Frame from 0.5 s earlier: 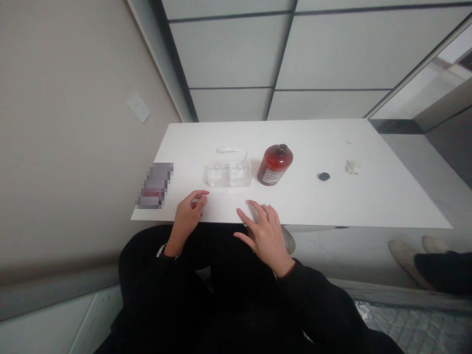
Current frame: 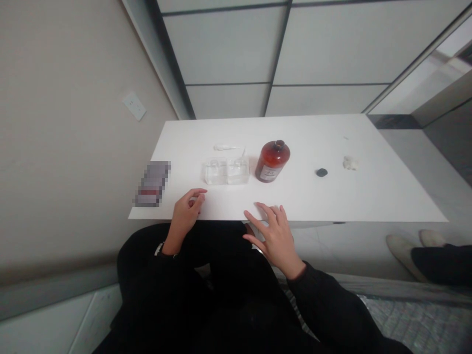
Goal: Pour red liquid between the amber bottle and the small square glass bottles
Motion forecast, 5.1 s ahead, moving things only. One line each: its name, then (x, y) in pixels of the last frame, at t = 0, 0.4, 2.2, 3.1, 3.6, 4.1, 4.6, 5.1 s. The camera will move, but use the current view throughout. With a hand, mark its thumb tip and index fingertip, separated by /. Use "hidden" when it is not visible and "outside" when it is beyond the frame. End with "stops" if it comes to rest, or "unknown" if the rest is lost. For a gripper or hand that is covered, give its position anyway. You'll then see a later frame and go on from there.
clear plastic dropper: (224, 148) (224, 148) (224, 148) (221, 147) (220, 147) (190, 141) (197, 155) (211, 162)
left hand: (204, 196)/(206, 193) (204, 195)/(206, 193) (204, 194)/(207, 194) (225, 164)/(225, 143) (220, 147)/(218, 146) (192, 143)/(189, 138) (198, 152)/(200, 148) (211, 163)/(221, 157)
right hand: (245, 234)/(245, 213) (262, 234)/(259, 217) (355, 178)/(359, 178) unknown

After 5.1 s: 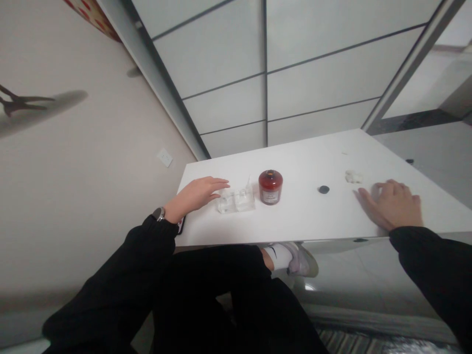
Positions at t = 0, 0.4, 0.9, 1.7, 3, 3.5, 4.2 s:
clear plastic dropper: (247, 185) (247, 185) (250, 182) (237, 182) (243, 188) stops
black bottle cap: (323, 189) (323, 189) (323, 189) (323, 189) (326, 187) (291, 157) (269, 175)
left hand: (221, 195)/(229, 188) (239, 175)/(245, 171) (249, 183)/(253, 181) (241, 184)/(236, 180) (212, 202)/(206, 194) stops
right hand: (361, 189)/(378, 186) (361, 189)/(377, 186) (361, 190)/(376, 187) (362, 188)/(377, 186) (324, 191)/(326, 180) (288, 164)/(290, 155) (267, 178)/(269, 173)

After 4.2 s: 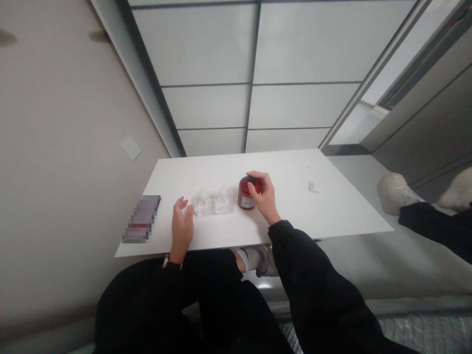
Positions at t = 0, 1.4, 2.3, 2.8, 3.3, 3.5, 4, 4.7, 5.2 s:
left hand: (189, 206)/(183, 198) (253, 178)/(253, 179) (257, 173)/(251, 170) (258, 176)/(248, 175) (253, 169)/(248, 174) (259, 156)/(255, 159) (205, 185)/(203, 181) (213, 212)/(197, 184) (217, 210)/(198, 182)
right hand: (249, 183)/(251, 177) (243, 185)/(246, 177) (243, 186)/(248, 178) (243, 186)/(248, 178) (243, 186)/(249, 177) (243, 186)/(248, 176) (244, 187)/(250, 178) (249, 198)/(258, 171) (252, 215)/(265, 188)

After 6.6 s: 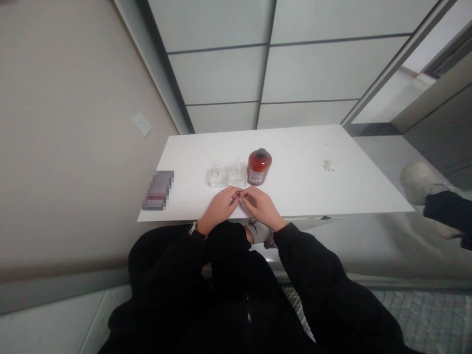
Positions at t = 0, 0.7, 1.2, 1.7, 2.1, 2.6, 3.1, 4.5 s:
left hand: (238, 199)/(245, 194) (235, 190)/(244, 186) (234, 193)/(240, 189) (227, 197)/(233, 187) (231, 199)/(237, 190) (240, 201)/(237, 190) (260, 214)/(255, 204) (228, 176)/(214, 160)
right hand: (242, 198)/(240, 200) (250, 193)/(238, 189) (252, 192)/(240, 190) (242, 192)/(237, 180) (250, 191)/(246, 187) (244, 193)/(246, 183) unknown

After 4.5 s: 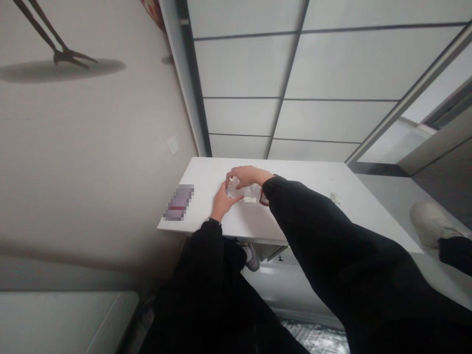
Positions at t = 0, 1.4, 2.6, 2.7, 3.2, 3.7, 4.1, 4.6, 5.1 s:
clear plastic dropper: (232, 183) (236, 177) (236, 176) (236, 176) (244, 172) (245, 169) (240, 169) stops
left hand: (243, 196)/(231, 181) (241, 196)/(229, 178) (241, 196)/(230, 178) (241, 196)/(230, 178) (241, 197)/(230, 178) (242, 199)/(232, 181) (243, 200)/(233, 182) (242, 197)/(228, 177) (253, 218)/(248, 210)
right hand: (236, 188)/(229, 182) (237, 177)/(231, 174) (238, 177)/(233, 174) (238, 177)/(233, 175) (245, 172)/(241, 170) (249, 169)/(248, 167) (246, 168)/(244, 167) (307, 197)/(299, 201) unknown

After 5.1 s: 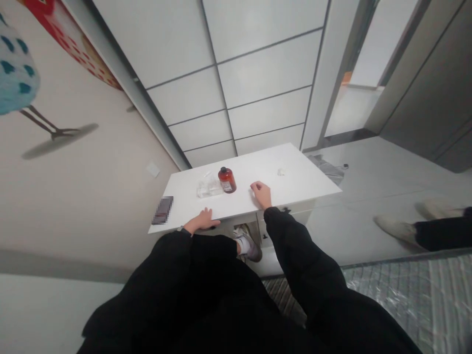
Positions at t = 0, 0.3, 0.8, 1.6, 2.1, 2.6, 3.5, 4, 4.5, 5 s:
left hand: (217, 207)/(215, 202) (213, 198)/(213, 187) (212, 193)/(210, 178) (215, 196)/(212, 178) (216, 199)/(209, 178) (216, 198)/(209, 178) (215, 198)/(212, 182) (215, 198)/(212, 188) stops

